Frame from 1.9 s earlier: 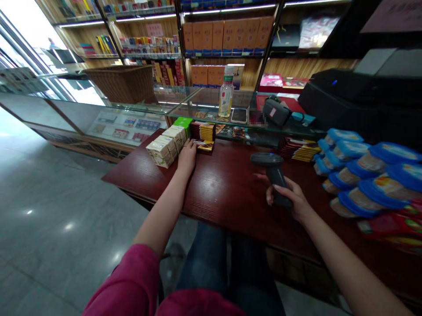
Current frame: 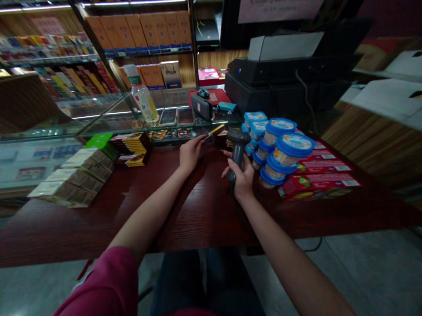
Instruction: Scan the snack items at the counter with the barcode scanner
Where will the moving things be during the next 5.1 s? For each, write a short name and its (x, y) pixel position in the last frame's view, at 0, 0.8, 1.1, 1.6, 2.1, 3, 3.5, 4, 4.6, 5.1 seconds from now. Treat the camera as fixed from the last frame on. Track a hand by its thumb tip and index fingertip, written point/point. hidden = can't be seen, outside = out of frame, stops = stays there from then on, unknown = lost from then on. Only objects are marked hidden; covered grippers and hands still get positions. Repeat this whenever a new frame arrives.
black handheld barcode scanner: (237, 150) (205, 168) (205, 167) (181, 166) (187, 165) (189, 162) (239, 155) (246, 151) (182, 164) (184, 164)
flat maroon and yellow snack pack: (214, 133) (183, 156) (159, 147) (132, 160) (132, 161) (132, 158) stops
flat maroon and yellow snack pack: hidden (227, 132) (227, 132) (227, 132) (227, 132) (227, 132) (227, 132) (223, 135) (168, 153) (171, 151)
left hand: (202, 141)/(207, 135) (177, 159)/(179, 156) (147, 157)/(150, 151) (117, 172)/(129, 161) (136, 173)/(139, 160) (133, 171)/(134, 156) (199, 158)/(205, 142) (212, 145)/(217, 138) (161, 155)/(163, 153) (160, 155)/(162, 152)
right hand: (228, 158)/(231, 152) (204, 178)/(200, 171) (204, 176)/(202, 170) (180, 174)/(179, 171) (185, 172)/(182, 167) (188, 168)/(187, 165) (225, 174)/(230, 154) (231, 168)/(233, 155) (181, 181)/(187, 176) (180, 180)/(186, 175)

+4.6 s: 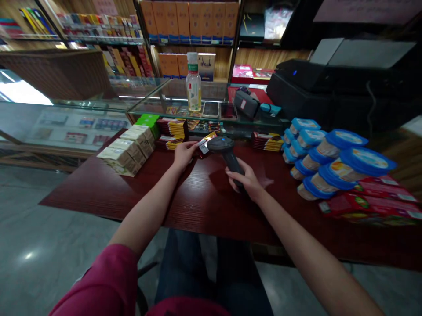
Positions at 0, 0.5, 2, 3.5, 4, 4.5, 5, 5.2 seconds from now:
black handheld barcode scanner: (228, 156) (229, 157) (243, 153) (233, 164) (224, 163) (232, 159) stops
flat maroon and yellow snack pack: (206, 143) (208, 142) (171, 140) (170, 138) (170, 138) hidden hidden hidden
flat maroon and yellow snack pack: (267, 136) (267, 136) (267, 136) (210, 147) (202, 143) (193, 131) (172, 140) (170, 141)
left hand: (199, 144)/(200, 143) (198, 143)/(200, 141) (177, 150)/(179, 139) (199, 148)/(201, 145) (194, 145)/(197, 143) (181, 139)/(185, 134) (159, 147)/(166, 137) (172, 148)/(174, 140)
right hand: (227, 172)/(229, 168) (225, 171)/(227, 167) (236, 165)/(241, 165) (233, 180)/(233, 173) (221, 177)/(223, 170) (227, 173)/(231, 172) stops

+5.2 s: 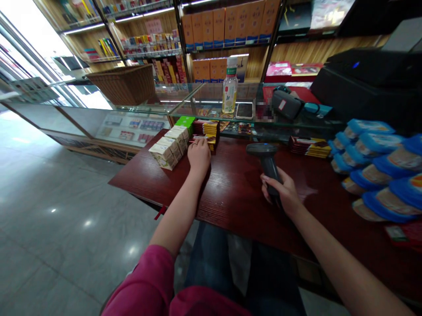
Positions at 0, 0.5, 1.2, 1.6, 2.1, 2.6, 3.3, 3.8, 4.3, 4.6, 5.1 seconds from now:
black handheld barcode scanner: (268, 162) (276, 159) (342, 161) (344, 161) (297, 171) (305, 170) (269, 154) (270, 157) (281, 152) (333, 156) (344, 159)
flat maroon and yellow snack pack: (310, 140) (310, 140) (310, 140) (301, 141) (257, 150) (256, 148) (207, 138) (205, 138) (203, 136) stops
left hand: (205, 147)/(207, 140) (206, 147)/(204, 136) (289, 152)/(302, 138) (283, 145)/(288, 140) (245, 150)/(247, 148) (240, 148)/(243, 146) (195, 143)/(200, 138) (206, 151)/(211, 139) (203, 150)/(209, 137) (243, 159)/(249, 146) (295, 151)/(304, 144)
right hand: (261, 175)/(266, 176) (269, 173)/(274, 174) (322, 172)/(335, 164) (324, 172)/(333, 168) (293, 188)/(294, 184) (297, 186)/(298, 185) (265, 166)/(267, 168) (266, 166)/(268, 169) (277, 162)/(276, 167) (315, 167)/(323, 165) (326, 170)/(334, 158)

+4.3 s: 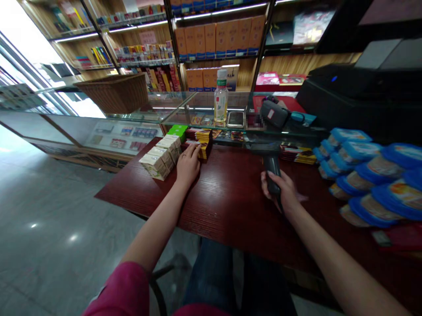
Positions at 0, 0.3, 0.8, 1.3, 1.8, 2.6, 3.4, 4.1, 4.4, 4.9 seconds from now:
black handheld barcode scanner: (270, 161) (319, 164) (329, 166) (298, 176) (292, 179) (250, 162) (249, 163) (329, 179) (327, 174) (281, 171)
flat maroon and yellow snack pack: (299, 150) (299, 150) (298, 151) (258, 154) (259, 157) (202, 143) (195, 143) stops
flat maroon and yellow snack pack: hidden hidden hidden (298, 152) (298, 152) (298, 152) (298, 152) (298, 152) (295, 153) (242, 152)
left hand: (196, 159)/(201, 145) (235, 167)/(240, 155) (285, 158)/(293, 151) (246, 152)/(248, 153) (250, 153)/(251, 157) (190, 151)/(196, 144) (196, 159)/(199, 143) (279, 164)/(290, 150) (284, 156)/(289, 152) (232, 158)/(232, 156)
right hand: (267, 171)/(267, 175) (304, 175)/(310, 172) (314, 177)/(320, 166) (295, 195)/(292, 183) (290, 194)/(287, 182) (247, 169)/(250, 173) (252, 170)/(248, 173) (313, 188)/(324, 179) (313, 185)/(319, 178) (276, 189)/(279, 175)

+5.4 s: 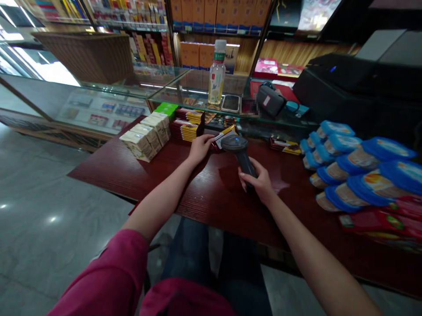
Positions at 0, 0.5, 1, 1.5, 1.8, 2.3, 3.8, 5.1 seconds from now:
black handheld barcode scanner: (241, 154) (245, 154) (249, 153) (250, 154) (250, 154) (294, 156) (273, 165) (239, 149)
flat maroon and yellow snack pack: (224, 137) (222, 137) (192, 122) (187, 124) (185, 123) (186, 122) (186, 122) hidden
flat maroon and yellow snack pack: (286, 144) (286, 144) (286, 144) (286, 144) (286, 144) hidden (245, 139) (192, 125)
left hand: (213, 140)/(217, 137) (212, 139)/(216, 136) (178, 130)/(183, 123) (189, 136)/(195, 124) (187, 139)/(193, 124) (223, 150)/(234, 137) (237, 143)/(238, 143) (180, 131)/(186, 125)
right hand: (238, 173)/(241, 162) (240, 170)/(243, 161) (244, 168)/(247, 166) (245, 168)/(247, 167) (244, 168)/(247, 167) (280, 167)/(289, 162) (274, 180)/(271, 172) (238, 159)/(238, 164)

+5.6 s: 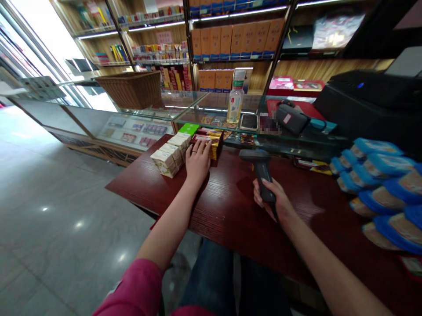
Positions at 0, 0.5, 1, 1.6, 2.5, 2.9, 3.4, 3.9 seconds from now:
black handheld barcode scanner: (260, 169) (293, 169) (349, 180) (356, 177) (298, 185) (301, 184) (311, 184) (310, 184)
flat maroon and yellow snack pack: (313, 165) (313, 165) (313, 165) (314, 168) (262, 164) (260, 163) (229, 142) (208, 139)
left hand: (208, 155)/(213, 141) (210, 157)/(214, 139) (291, 168)/(300, 158) (309, 174)/(307, 167) (255, 159)/(255, 162) (253, 159)/(255, 161) (215, 152)/(220, 146) (197, 148)/(201, 138)
right hand: (261, 179)/(260, 183) (282, 181)/(285, 181) (328, 185)/(337, 184) (335, 185)/(341, 184) (301, 204)/(297, 196) (301, 203)/(292, 187) (310, 199)/(307, 197) (309, 200)/(307, 200)

